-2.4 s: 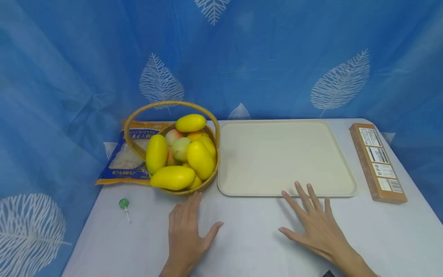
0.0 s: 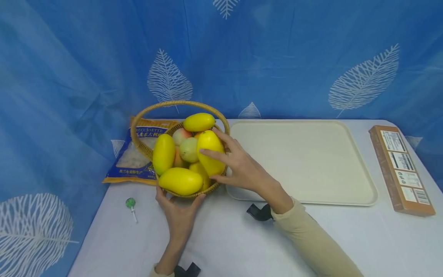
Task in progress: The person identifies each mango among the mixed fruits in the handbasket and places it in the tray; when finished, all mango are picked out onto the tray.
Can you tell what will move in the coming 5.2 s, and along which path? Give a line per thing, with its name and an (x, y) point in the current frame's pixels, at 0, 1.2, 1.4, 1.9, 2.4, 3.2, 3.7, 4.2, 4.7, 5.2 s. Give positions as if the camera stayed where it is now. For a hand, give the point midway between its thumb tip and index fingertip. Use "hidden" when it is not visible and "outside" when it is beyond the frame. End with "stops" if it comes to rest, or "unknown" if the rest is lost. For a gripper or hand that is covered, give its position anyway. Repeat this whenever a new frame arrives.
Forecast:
yellow mango: (211, 152) (248, 139) (246, 139) stops
yellow mango: (181, 181) (181, 181) (181, 181) (181, 181) (181, 181) (181, 181) (181, 181) (181, 180) (182, 174) (226, 127)
right hand: (208, 166) (246, 140) (245, 140) (242, 140) (241, 139) (197, 174) (188, 186) (188, 188) (191, 185) (236, 141)

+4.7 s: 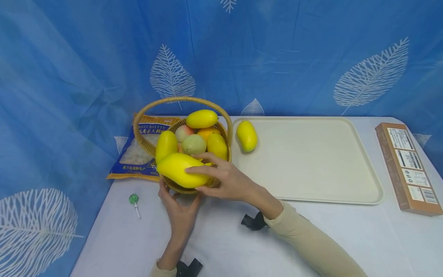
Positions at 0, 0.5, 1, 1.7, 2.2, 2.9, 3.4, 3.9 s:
yellow mango: (184, 170) (228, 123) (260, 108) (269, 128) (269, 131) (269, 132) stops
right hand: (193, 182) (239, 137) (266, 118) (272, 130) (270, 133) (268, 129) (244, 135) (218, 157)

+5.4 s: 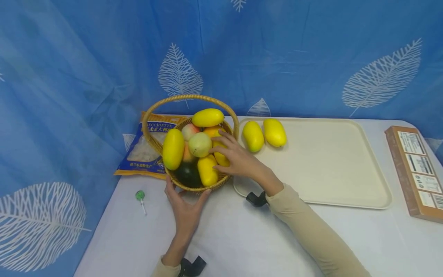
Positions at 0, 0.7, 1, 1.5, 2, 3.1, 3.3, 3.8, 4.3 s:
yellow mango: (222, 152) (222, 153) (222, 153) (223, 154) (222, 150) (274, 123) (290, 118) (303, 129) (302, 135)
right hand: (213, 160) (216, 164) (217, 163) (219, 165) (221, 159) (278, 126) (292, 119) (306, 126) (305, 129)

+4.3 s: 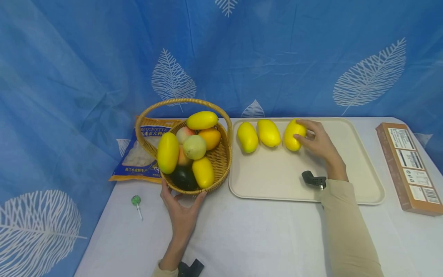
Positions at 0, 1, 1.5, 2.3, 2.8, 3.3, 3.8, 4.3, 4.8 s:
right hand: (298, 129) (295, 130) (296, 130) (282, 125) (231, 159) (213, 174) (201, 179) (197, 181) (198, 178)

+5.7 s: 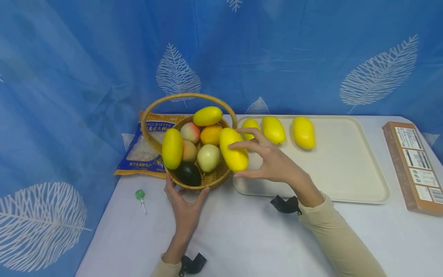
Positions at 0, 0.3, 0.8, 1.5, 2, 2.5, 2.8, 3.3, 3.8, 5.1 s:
yellow mango: (234, 149) (252, 150) (254, 162) (251, 165) (248, 166) (247, 168) (247, 168) (247, 169) (245, 165) (245, 165)
right hand: (235, 163) (251, 162) (252, 172) (248, 174) (243, 175) (242, 175) (243, 175) (243, 175) (208, 168) (176, 160)

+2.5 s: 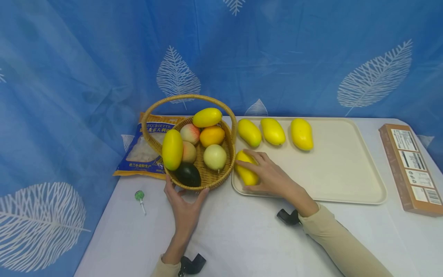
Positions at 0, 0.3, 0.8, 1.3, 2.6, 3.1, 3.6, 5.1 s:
yellow mango with green tip: (172, 149) (172, 149) (172, 149) (172, 149) (175, 148) (191, 148) (215, 151) (270, 162)
right hand: (241, 176) (243, 176) (242, 176) (208, 168) (176, 160) (193, 161) (219, 165) (274, 168)

